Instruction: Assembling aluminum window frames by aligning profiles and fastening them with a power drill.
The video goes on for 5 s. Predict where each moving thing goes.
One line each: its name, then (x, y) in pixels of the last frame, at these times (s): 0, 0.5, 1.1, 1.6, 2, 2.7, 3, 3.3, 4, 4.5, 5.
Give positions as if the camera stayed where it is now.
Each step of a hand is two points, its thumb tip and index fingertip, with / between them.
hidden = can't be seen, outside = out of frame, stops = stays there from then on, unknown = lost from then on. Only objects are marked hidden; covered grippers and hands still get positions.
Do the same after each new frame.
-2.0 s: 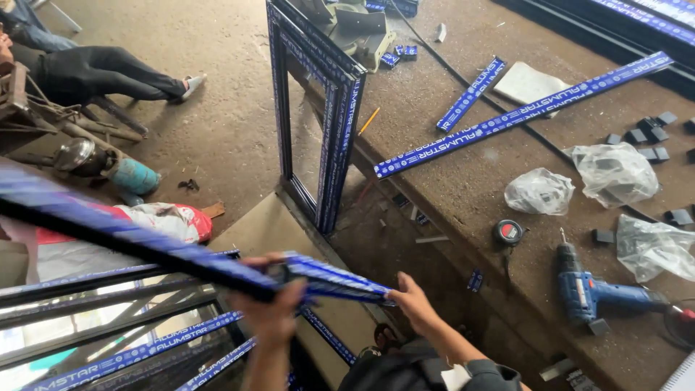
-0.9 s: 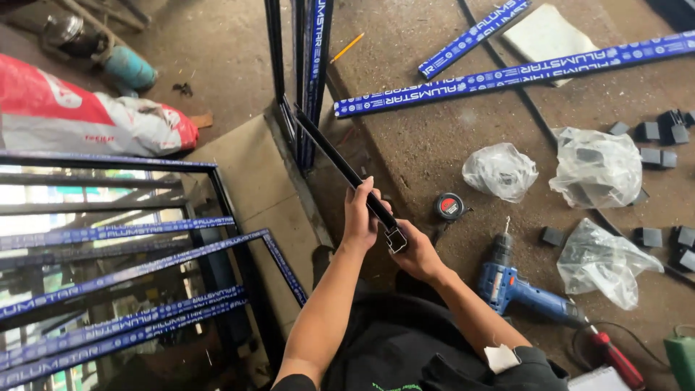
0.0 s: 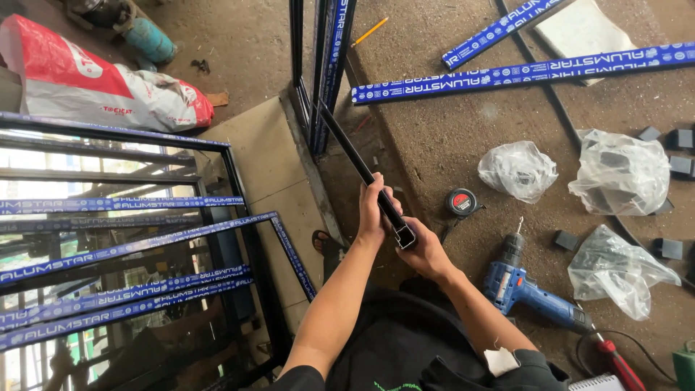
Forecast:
L-shaped black aluminum frame section with blue film: (364, 168) (372, 170) (387, 144) (369, 142) (378, 135) (382, 136) (390, 134) (391, 144) (397, 146) (396, 145) (409, 140)
small black corner connector: (565, 240) (565, 240) (565, 240) (565, 240) (565, 237) (549, 211) (552, 234) (558, 233) stops
left hand: (380, 177)/(380, 176) (388, 189)/(385, 180) (400, 189)/(404, 186) (390, 175)/(394, 175) (396, 167)/(399, 170) (408, 165)/(406, 172) (408, 169)/(406, 181) (406, 185)/(410, 185) (414, 183)/(416, 186) (413, 185)/(414, 186) (424, 182)/(425, 185)
right hand: (397, 250)/(398, 221) (387, 244)/(395, 228) (397, 243)/(410, 202) (509, 209)/(529, 190) (552, 244)/(567, 222) (549, 224)/(559, 200) (543, 238)/(566, 217) (663, 232)/(675, 231) (685, 179)/outside outside outside

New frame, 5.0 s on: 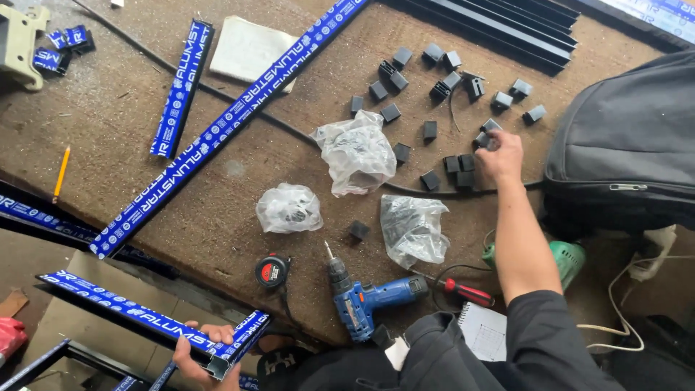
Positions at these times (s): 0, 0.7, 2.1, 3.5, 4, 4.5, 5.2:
L-shaped black aluminum frame section with blue film: (128, 319) (147, 320) (140, 332) (120, 337) (82, 375) outside outside
small black corner connector: (483, 141) (280, 308) (225, 371) (210, 372) (177, 375) outside outside
left hand: (182, 340)/(198, 327) (200, 324)/(203, 322) (204, 342)/(210, 334) (174, 343)/(184, 341) (124, 364)/(138, 357) (95, 390)/(114, 385) (70, 389)/(89, 389)
right hand: (482, 150)/(491, 129) (297, 297)/(283, 289) (231, 379)/(228, 339) (427, 222)/(434, 223) (206, 388)/(204, 383) outside (398, 319)/(372, 276)

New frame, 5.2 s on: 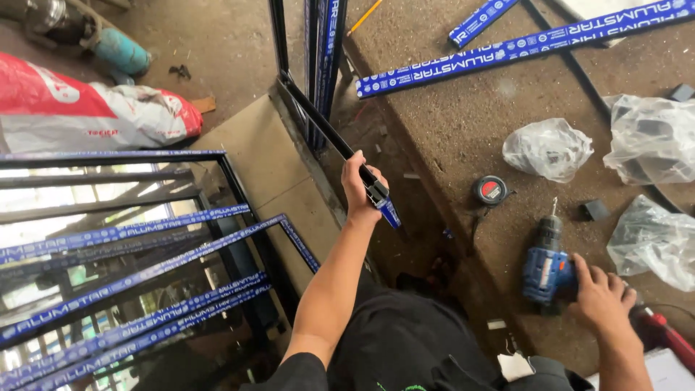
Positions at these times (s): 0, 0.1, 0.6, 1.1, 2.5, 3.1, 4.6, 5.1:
L-shaped black aluminum frame section with blue film: (331, 136) (332, 143) (328, 139) (313, 140) (349, 145) (314, 184) (307, 178) (309, 178)
blue cordless drill: (548, 272) (550, 282) (531, 281) (471, 288) (483, 319) (528, 282) (532, 287) (528, 282)
small black corner connector: (377, 193) (381, 201) (382, 191) (368, 195) (433, 263) (435, 247) (452, 258) (453, 259)
left hand: (360, 157)/(363, 168) (363, 157)/(366, 168) (357, 152)/(366, 162) (341, 153)/(353, 164) (402, 215)/(410, 206) (389, 218)/(389, 201) (394, 232)/(399, 204) (395, 232)/(400, 203)
right hand: (573, 305)/(573, 254) (571, 305)/(572, 255) (498, 284)/(512, 271) (454, 265)/(445, 274) (483, 296)/(471, 277) (498, 298)/(501, 264) (495, 312)/(481, 293) (496, 309)/(489, 302)

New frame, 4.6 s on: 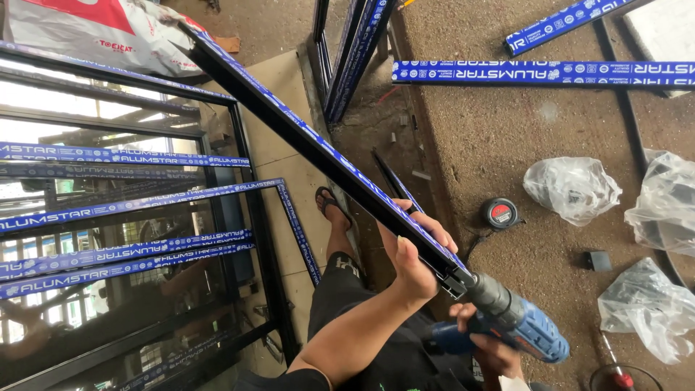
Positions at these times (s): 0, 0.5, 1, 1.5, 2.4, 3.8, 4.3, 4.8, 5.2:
L-shaped black aluminum frame section with blue film: (324, 157) (326, 157) (324, 157) (329, 152) (348, 141) (376, 212) (367, 218) (364, 228) (354, 222)
blue cordless drill: (523, 326) (524, 323) (521, 323) (515, 344) (506, 343) (526, 351) stops
small black corner connector: (456, 282) (457, 284) (455, 283) (448, 278) (437, 273) (437, 295) (452, 331) (449, 320) (453, 343)
left hand: (403, 240)/(413, 210) (404, 240)/(415, 209) (401, 238)/(413, 209) (395, 229)/(411, 202) (390, 215)/(411, 195) (405, 231)/(413, 233) (388, 238)/(411, 244) (383, 244)/(409, 245) (387, 263)/(413, 254)
right hand: (477, 339)/(468, 316) (481, 339)/(475, 329) (481, 339)/(474, 330) (465, 334)/(466, 321) (469, 341)/(468, 317) (409, 307)/(429, 266) (421, 341)/(459, 299) (424, 340)/(459, 310) (422, 357)/(467, 331)

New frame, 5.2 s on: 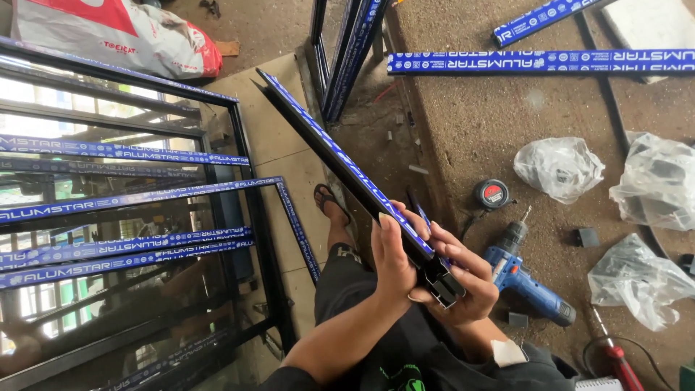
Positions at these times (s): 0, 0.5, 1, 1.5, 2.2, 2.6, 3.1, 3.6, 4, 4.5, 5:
L-shaped black aluminum frame section with blue film: (353, 182) (339, 188) (335, 168) (337, 160) (383, 140) (387, 176) (386, 179) (380, 196) (381, 204) (385, 200) (359, 193)
small black corner connector: (445, 288) (441, 288) (439, 283) (450, 279) (512, 234) (541, 248) (557, 256) (558, 248) (540, 285) (544, 291) (522, 284)
left hand: (384, 219)/(407, 213) (382, 221)/(397, 216) (386, 227)/(400, 213) (396, 228)/(414, 213) (465, 224)/(461, 185) (485, 236)/(473, 219) (486, 241)/(473, 213) (491, 243)/(471, 214) (473, 265)/(451, 230) (471, 267)/(459, 230) (460, 263)/(453, 229)
right hand: (417, 303)/(458, 273) (415, 302)/(451, 270) (416, 299)/(447, 266) (423, 292)/(457, 261) (469, 233)/(498, 215) (480, 244)/(523, 223) (505, 255)/(542, 231) (507, 253)/(542, 228) (498, 274)/(531, 260) (499, 277)/(536, 267) (485, 275)/(515, 260)

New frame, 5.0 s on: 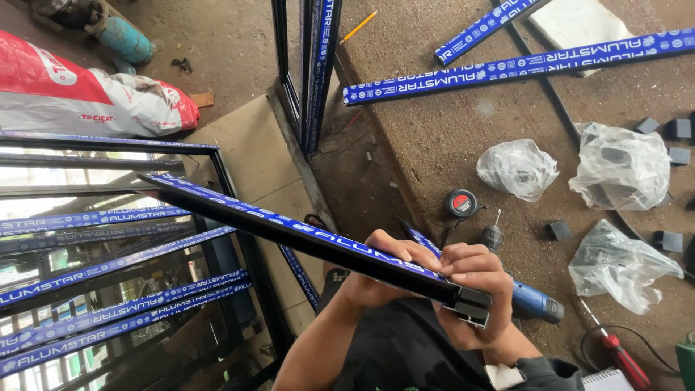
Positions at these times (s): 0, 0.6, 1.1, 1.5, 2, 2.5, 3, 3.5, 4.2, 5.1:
L-shaped black aluminum frame section with blue film: (309, 239) (333, 220) (318, 197) (293, 189) (252, 182) (262, 180) (264, 175) (265, 175) (261, 173) (259, 183)
blue cordless drill: (519, 295) (519, 295) (519, 295) (497, 278) (519, 292) (442, 324) (437, 324) (417, 346) (408, 351) (396, 364)
small black corner connector: (471, 304) (454, 283) (387, 269) (357, 243) (330, 241) (318, 227) (338, 236) (345, 255) (347, 286) (339, 291)
left hand: (413, 291)/(402, 260) (413, 279)/(409, 248) (400, 258)/(369, 237) (332, 209)/(339, 207) (300, 203)/(315, 213) (290, 188)/(308, 199) (309, 195)/(323, 211) (323, 210)/(332, 224) (330, 238)/(332, 246) (326, 247)/(330, 249)
right hand: (440, 299)/(461, 282) (421, 273)/(445, 264) (393, 324)/(396, 244) (514, 311)/(524, 272) (492, 316)/(511, 284) (425, 326)/(432, 313) (423, 320)/(424, 314) (428, 328)/(416, 316) (420, 340)/(420, 333) (412, 366)/(409, 332)

